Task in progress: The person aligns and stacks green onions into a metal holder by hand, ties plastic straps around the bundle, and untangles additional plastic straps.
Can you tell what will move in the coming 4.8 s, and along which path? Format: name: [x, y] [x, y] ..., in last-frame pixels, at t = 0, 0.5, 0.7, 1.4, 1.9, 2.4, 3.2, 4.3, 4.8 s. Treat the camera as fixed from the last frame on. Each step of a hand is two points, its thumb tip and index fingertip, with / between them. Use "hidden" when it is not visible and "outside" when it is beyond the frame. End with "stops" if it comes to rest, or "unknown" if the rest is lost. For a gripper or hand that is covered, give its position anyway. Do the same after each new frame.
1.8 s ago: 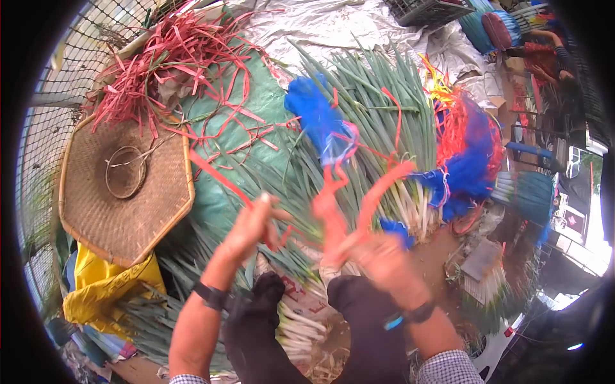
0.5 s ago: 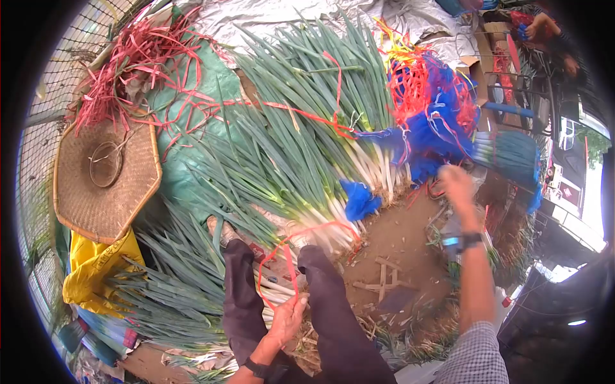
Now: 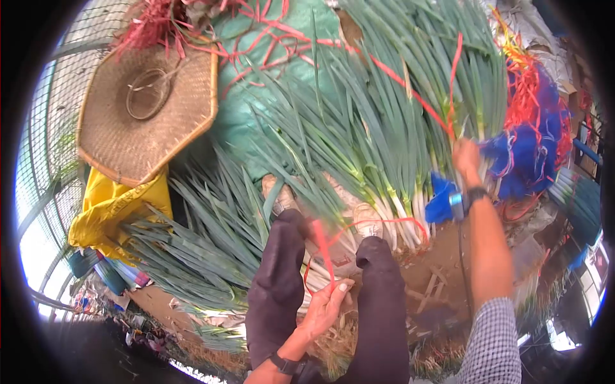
red plastic strap: [327, 254] [327, 270] [329, 273] [235, 180] [250, 199] [247, 237] [346, 305] [351, 352] [341, 350]
knotted red plastic strap: [428, 108] [559, 172] [588, 236] hidden hidden hidden [522, 207] stops
red plastic strap: hidden hidden hidden [241, 46] [276, 162] [232, 282] [382, 343] [356, 358] [345, 356]
left hand: [344, 287]/[352, 287] [343, 302]/[346, 306] [347, 300]/[350, 305] [242, 220]/[263, 214] [261, 215]/[285, 215] [195, 237]/[205, 231] [292, 319]/[315, 316] [327, 336]/[342, 329] [279, 323]/[294, 311]
right hand: [455, 143]/[456, 146] [590, 259]/[587, 257] [560, 271]/[557, 272] [260, 59]/[248, 43] [328, 157]/[332, 157] [286, 325]/[287, 319] [451, 347]/[450, 345] [368, 359]/[363, 351] [395, 363]/[394, 364]

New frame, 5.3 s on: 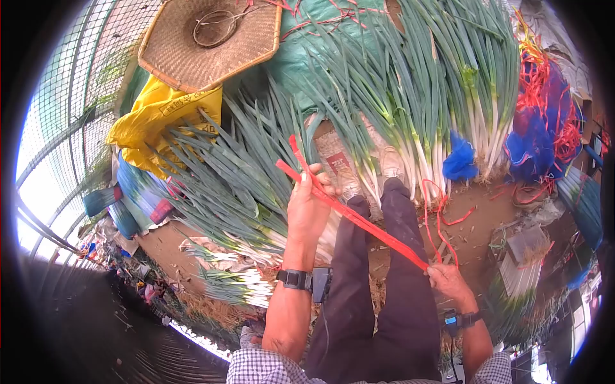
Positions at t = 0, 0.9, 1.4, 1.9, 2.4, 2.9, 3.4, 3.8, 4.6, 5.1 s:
red plastic strap: [370, 228] [415, 257] [376, 253] [383, 279] [411, 310] [479, 287] [514, 274] [522, 285] [544, 283] [530, 296]
red plastic strap: [375, 231] [420, 260] [381, 258] [388, 283] [415, 313] [482, 288] [517, 273] [522, 290] [551, 268] [536, 234]
left hand: [304, 173]/[317, 166] [346, 187]/[352, 190] [263, 170]/[274, 168] [255, 178]/[262, 179] [243, 182]/[250, 185] [346, 190]/[350, 181] [567, 233]/[561, 226] [579, 219]/[574, 216] [543, 274]/[543, 272] [569, 218]/[569, 214]
right hand: [431, 270]/[429, 277] [473, 276]/[471, 272] [490, 309]/[494, 302] [494, 323]/[492, 321] [492, 337]/[489, 331] [510, 312]/[509, 309] [486, 333]/[489, 329] [480, 352]/[482, 348] [546, 291]/[545, 288] [490, 344]/[488, 343]

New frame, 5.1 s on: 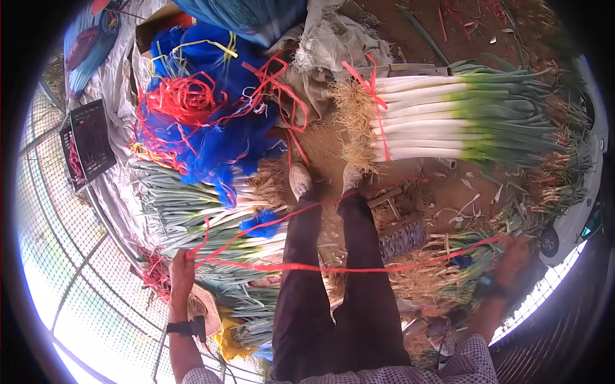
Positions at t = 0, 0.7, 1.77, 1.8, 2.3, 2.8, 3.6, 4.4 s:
red plastic strap: [336, 269] [312, 235] [430, 226] [430, 225] [415, 202] [378, 211] [424, 215] [367, 240]
red plastic strap: [264, 226] [326, 229] [432, 229] [431, 228] [405, 220] [378, 213] hidden [363, 243]
small woven folding stool: [400, 232] [400, 232] [400, 232] [400, 232] [384, 243] [366, 255] [354, 242] [354, 242]
left hand: [196, 255]/[195, 253] [233, 243]/[236, 239] [302, 183]/[295, 174] [313, 185]/[305, 177] [350, 115]/[345, 119] [350, 116]/[348, 118] [376, 193]/[368, 194] [330, 199]/[336, 202]
right hand: [514, 234]/[513, 232] [384, 241]/[384, 238] [441, 241]/[441, 237] [439, 239]/[439, 235] [412, 214]/[412, 211] [409, 220]/[409, 219] [423, 220]/[421, 220] [408, 249]/[401, 242]

